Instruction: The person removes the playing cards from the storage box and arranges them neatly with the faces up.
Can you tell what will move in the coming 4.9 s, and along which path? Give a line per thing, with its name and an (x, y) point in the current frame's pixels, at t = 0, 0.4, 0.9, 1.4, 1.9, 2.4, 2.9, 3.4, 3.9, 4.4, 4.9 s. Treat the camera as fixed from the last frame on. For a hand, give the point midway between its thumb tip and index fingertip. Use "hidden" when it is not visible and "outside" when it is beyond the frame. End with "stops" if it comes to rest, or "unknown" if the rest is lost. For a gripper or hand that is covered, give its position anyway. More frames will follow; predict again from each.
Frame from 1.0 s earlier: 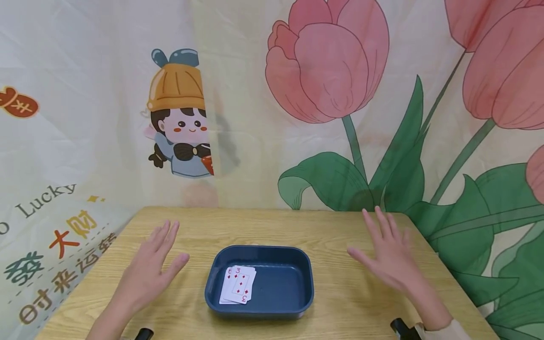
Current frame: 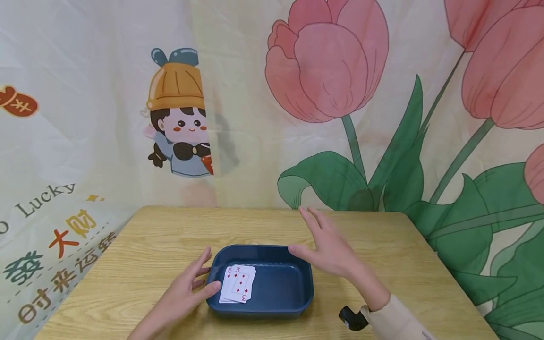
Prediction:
three of diamonds playing card: (242, 284) (242, 284) (242, 284) (242, 284) (242, 284) (242, 284) (243, 282) (244, 282) (248, 281) (253, 277) (277, 257)
left hand: (204, 261) (207, 268) (206, 271) stops
right hand: (280, 224) (259, 236) (244, 248) (234, 258) (229, 268) (228, 276) (232, 279) (232, 279) (237, 277) (242, 275) (265, 255)

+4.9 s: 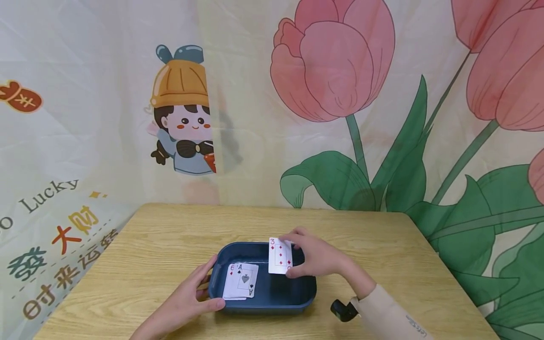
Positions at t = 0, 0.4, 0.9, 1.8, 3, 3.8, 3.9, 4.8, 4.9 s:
three of diamonds playing card: (280, 256) (322, 238) (333, 250) (331, 254) stops
right hand: (268, 254) (308, 237) (319, 248) (317, 252) (315, 250) (272, 239) (263, 244) (233, 275) (234, 276)

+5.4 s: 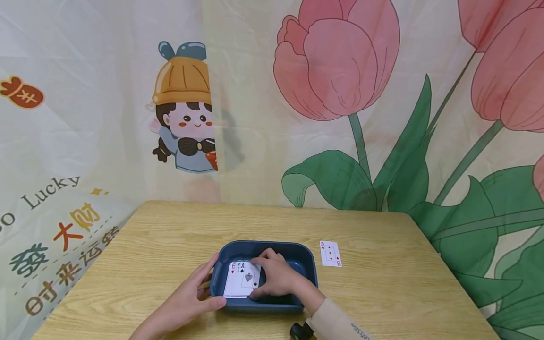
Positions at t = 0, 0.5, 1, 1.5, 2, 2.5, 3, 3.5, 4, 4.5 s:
ace of spades playing card: (249, 278) (251, 276) (278, 254) (320, 243) (350, 250) (354, 254) stops
right hand: (237, 276) (240, 274) (266, 253) (306, 243) (335, 248) (339, 253) stops

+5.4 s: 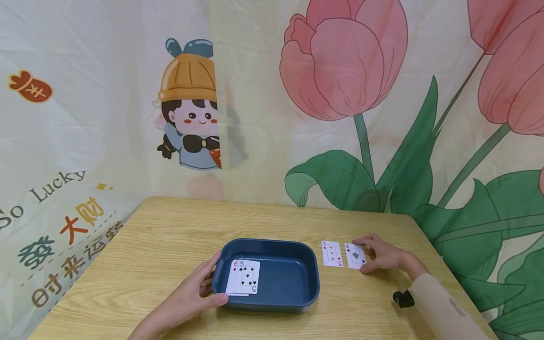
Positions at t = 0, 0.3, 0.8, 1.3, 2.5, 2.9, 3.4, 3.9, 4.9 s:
five of spades playing card: (248, 277) (248, 277) (248, 277) (248, 277) (248, 277) (248, 276) (251, 275) (255, 271) (307, 244)
right hand: (340, 254) (341, 252) (331, 235) (284, 235) (238, 271) (238, 273) (240, 273) (246, 270) (296, 244)

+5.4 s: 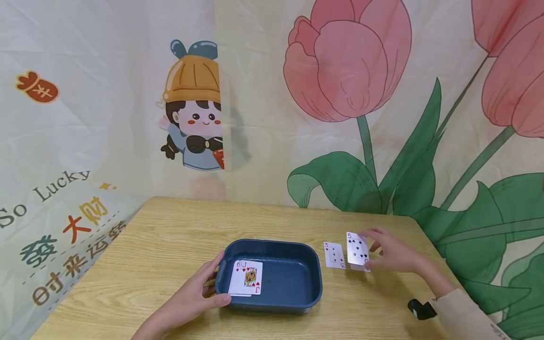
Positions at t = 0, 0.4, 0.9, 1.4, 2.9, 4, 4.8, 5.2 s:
five of spades playing card: (358, 248) (380, 255) (383, 259) stops
right hand: (343, 247) (364, 254) (368, 258) (368, 260) (368, 261) (336, 237) (257, 252) (244, 263)

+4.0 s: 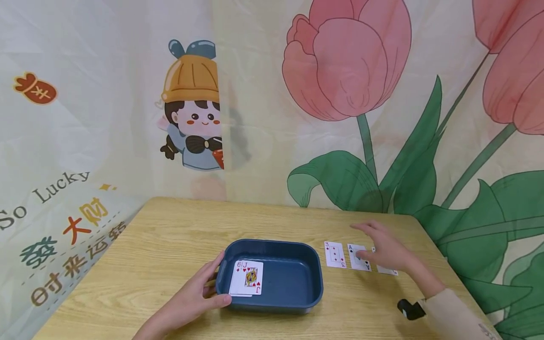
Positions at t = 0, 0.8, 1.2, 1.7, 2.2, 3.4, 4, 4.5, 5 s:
jack of hearts playing card: (251, 278) (251, 278) (251, 278) (251, 278) (253, 276) (269, 268) (319, 246) (362, 243) (393, 251)
right hand: (337, 237) (258, 252) (245, 263) (241, 271) (242, 273) (258, 265) (306, 245) (346, 243) (377, 251)

